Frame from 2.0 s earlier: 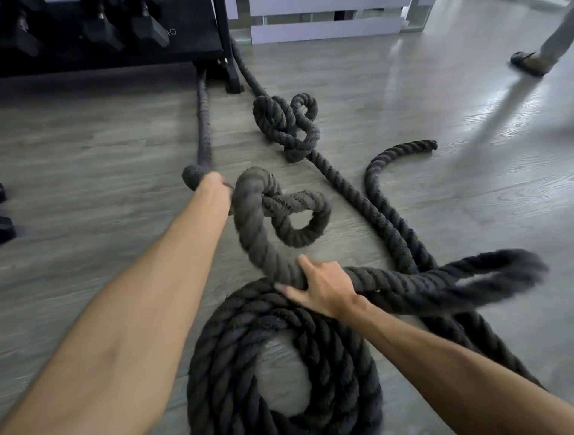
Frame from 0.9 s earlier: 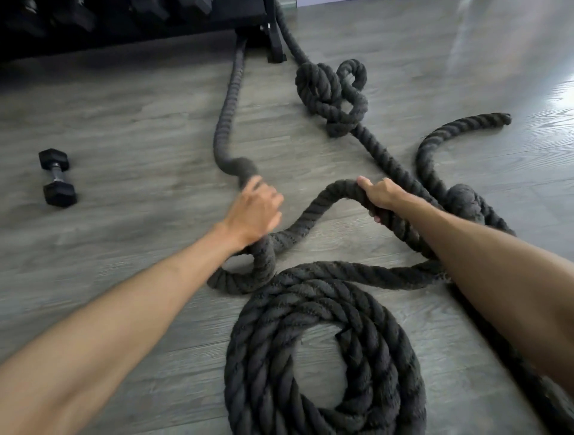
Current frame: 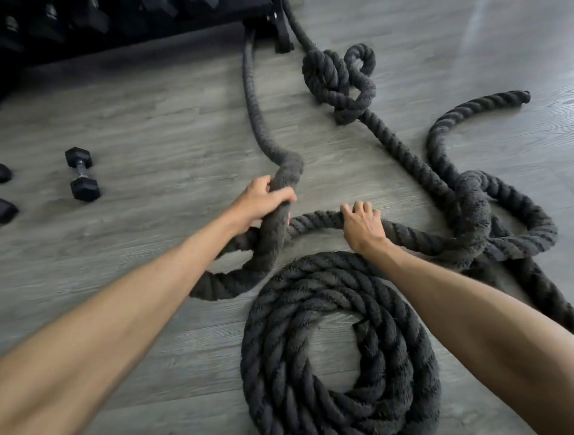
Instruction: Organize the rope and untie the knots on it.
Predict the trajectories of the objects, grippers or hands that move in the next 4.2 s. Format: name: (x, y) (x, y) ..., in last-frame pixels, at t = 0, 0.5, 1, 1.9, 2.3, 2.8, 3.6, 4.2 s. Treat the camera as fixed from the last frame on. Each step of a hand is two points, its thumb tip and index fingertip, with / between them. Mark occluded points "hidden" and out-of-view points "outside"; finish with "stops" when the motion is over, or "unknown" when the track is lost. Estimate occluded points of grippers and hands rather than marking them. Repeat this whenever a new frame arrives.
thick black battle rope: (309, 221) (286, 227) (285, 182) (281, 251) (328, 224) (353, 297) outside outside
left hand: (295, 197)/(285, 196) (292, 45)/(296, 66) (236, 98)/(242, 116) (164, 204)/(152, 198) (305, 211)/(300, 207) (359, 356)/(322, 307) outside outside
right hand: (352, 225)/(346, 211) (265, 265)/(274, 238) (271, 176)/(282, 179) (307, 228)/(332, 239) (366, 169)/(368, 188) (347, 415)/(368, 414) outside outside

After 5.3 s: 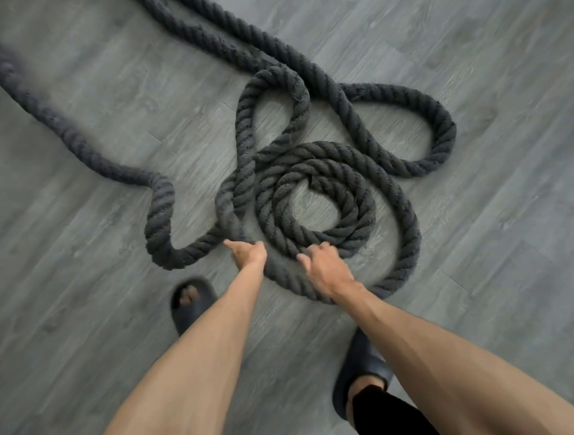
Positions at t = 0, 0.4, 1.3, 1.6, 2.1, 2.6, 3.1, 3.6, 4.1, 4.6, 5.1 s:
thick black battle rope: (233, 224) (226, 226) (461, 307) outside (546, 421) (445, 360) (231, 232) (227, 209) (324, 208) (560, 382) outside
left hand: (260, 243)/(223, 239) (262, 242)/(257, 208) (552, 294)/(540, 256) outside outside (529, 419)/(526, 411) (268, 258)/(269, 245) (191, 255)/(190, 235) (223, 231)/(215, 216) (515, 316)/(439, 313) outside
right hand: (309, 257)/(315, 255) (294, 252)/(308, 230) outside/(533, 277) outside outside outside/(570, 419) (297, 269)/(303, 257) (220, 225)/(244, 221) (383, 200)/(394, 233) outside outside

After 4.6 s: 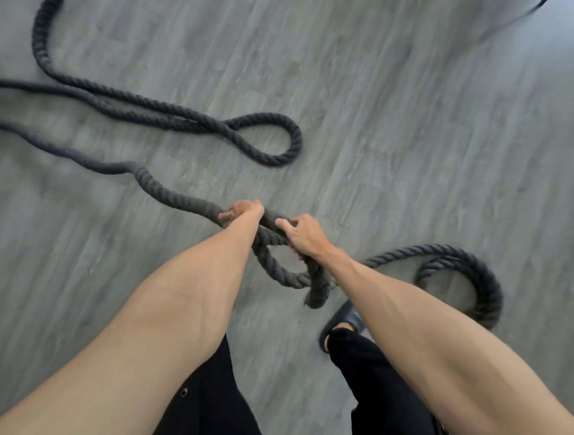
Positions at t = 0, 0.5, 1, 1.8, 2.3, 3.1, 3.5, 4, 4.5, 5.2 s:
thick black battle rope: (271, 222) (330, 325) (334, 356) (355, 404) (303, 378) (390, 404) outside outside outside outside
left hand: (254, 206)/(242, 216) (306, 288)/(294, 295) (401, 402)/(373, 387) (326, 377)/(323, 382) (325, 394)/(305, 401) (355, 376)/(350, 385) (354, 396)/(351, 403) (351, 433)/outside (368, 431)/outside outside
right hand: (281, 223)/(294, 245) (343, 315)/(359, 343) (351, 371)/(360, 342) (367, 421)/outside outside/(355, 412) outside outside outside outside outside

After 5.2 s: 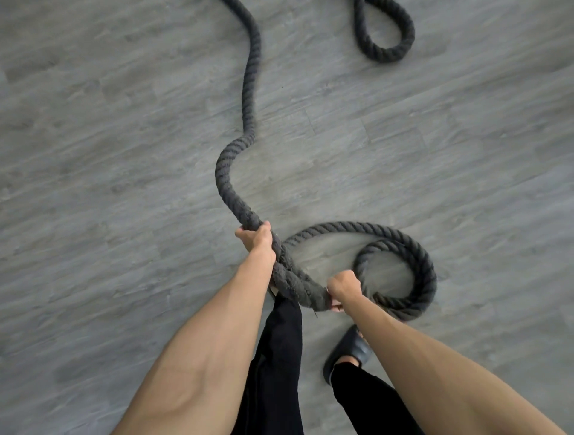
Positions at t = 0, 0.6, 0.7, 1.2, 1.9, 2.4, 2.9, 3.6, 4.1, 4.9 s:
thick black battle rope: (287, 269) (336, 275) (342, 267) (339, 274) (364, 306) (427, 327) (415, 260) (406, 239) (410, 224) (459, 251)
left hand: (270, 225)/(252, 229) (306, 241)/(295, 241) (308, 240)/(298, 240) (288, 237)/(276, 238) (328, 258)/(317, 253) (405, 314)/(410, 342) (444, 266)/(425, 265) (394, 198)/(371, 201) (377, 193)/(353, 194) (390, 227)/(389, 215)
right hand: (334, 290)/(326, 294) (344, 315)/(345, 304) (309, 306)/(325, 289) (333, 339)/(337, 343) (448, 327)/(438, 348) (454, 334)/(454, 359) (462, 342)/(443, 346) (375, 296)/(389, 297) (441, 274)/(458, 260) (466, 311)/(481, 302)

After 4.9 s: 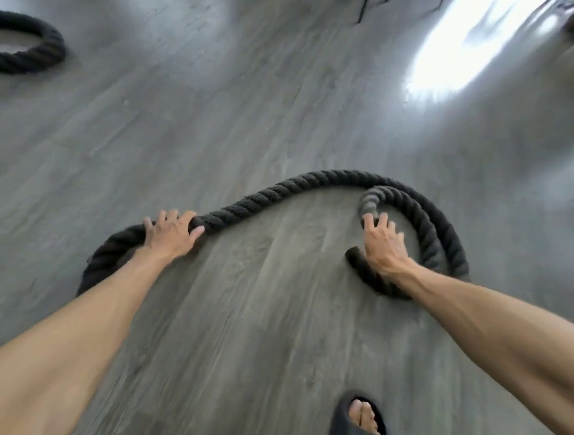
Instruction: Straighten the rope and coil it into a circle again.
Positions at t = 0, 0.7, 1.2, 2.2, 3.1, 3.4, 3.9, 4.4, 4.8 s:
thick black battle rope: (296, 184) (325, 211) (320, 166) (296, 194) (323, 178) (326, 181) (319, 180) (308, 214) (308, 214)
left hand: (203, 229)/(192, 219) (324, 272)/(307, 269) (330, 192)/(317, 173) (200, 211)/(183, 197) (189, 227)/(185, 218) (293, 232)/(282, 228) (271, 248)/(268, 229) (288, 282)/(277, 280) (290, 257)/(289, 265)
right hand: (372, 241)/(371, 217) (339, 168)/(323, 154) (336, 186)/(317, 175) (313, 209)/(326, 187) (390, 246)/(404, 217) (388, 238)/(396, 220) (382, 238)/(384, 229) (373, 256)/(371, 247) (370, 210)/(362, 218)

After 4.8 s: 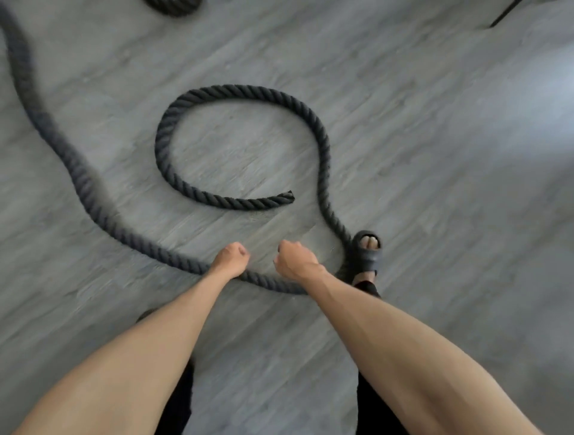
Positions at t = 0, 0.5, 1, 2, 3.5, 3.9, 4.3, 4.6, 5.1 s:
thick black battle rope: (325, 202) (325, 202) (325, 202) (279, 112) (243, 82) (242, 82) (236, 82) (246, 88) (216, 141)
left hand: (246, 251)/(246, 252) (321, 202)/(328, 203) (318, 184)/(322, 184) (276, 89)/(265, 110) (250, 148)/(244, 164) (264, 144)/(260, 140) (298, 133)/(279, 139) (294, 145)/(285, 163) (275, 183)/(279, 200)
right hand: (283, 254)/(285, 252) (349, 198)/(345, 198) (332, 147)/(327, 152) unknown

